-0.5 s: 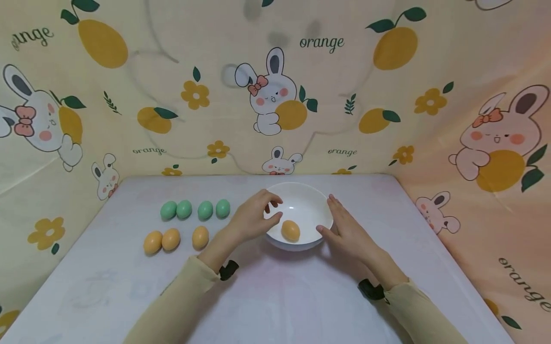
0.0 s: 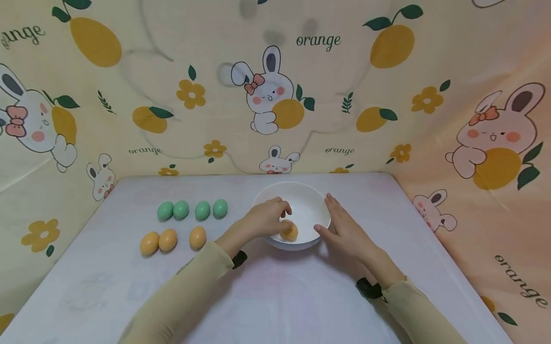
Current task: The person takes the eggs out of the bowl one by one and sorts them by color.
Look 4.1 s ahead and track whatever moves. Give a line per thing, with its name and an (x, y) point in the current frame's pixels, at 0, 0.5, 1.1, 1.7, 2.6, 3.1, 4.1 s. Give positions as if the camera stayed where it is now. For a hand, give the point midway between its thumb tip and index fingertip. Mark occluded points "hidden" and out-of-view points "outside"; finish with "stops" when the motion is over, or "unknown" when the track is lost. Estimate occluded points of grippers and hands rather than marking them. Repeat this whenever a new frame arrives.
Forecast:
tan egg: (289, 231) (291, 230) (292, 229) (291, 222) (277, 204) (252, 203) (221, 230)
left hand: (296, 221) (300, 230) (299, 229) (300, 221) (285, 205) (260, 204) (230, 229)

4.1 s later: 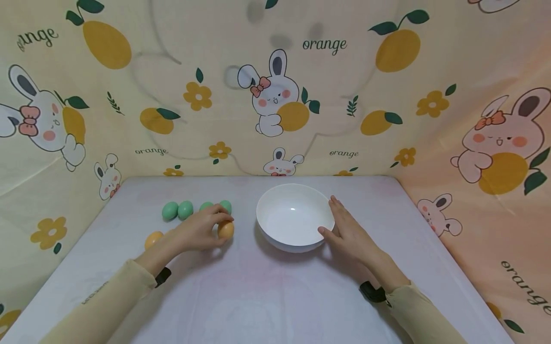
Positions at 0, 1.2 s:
tan egg: (226, 230) (217, 238)
left hand: (234, 229) (226, 238)

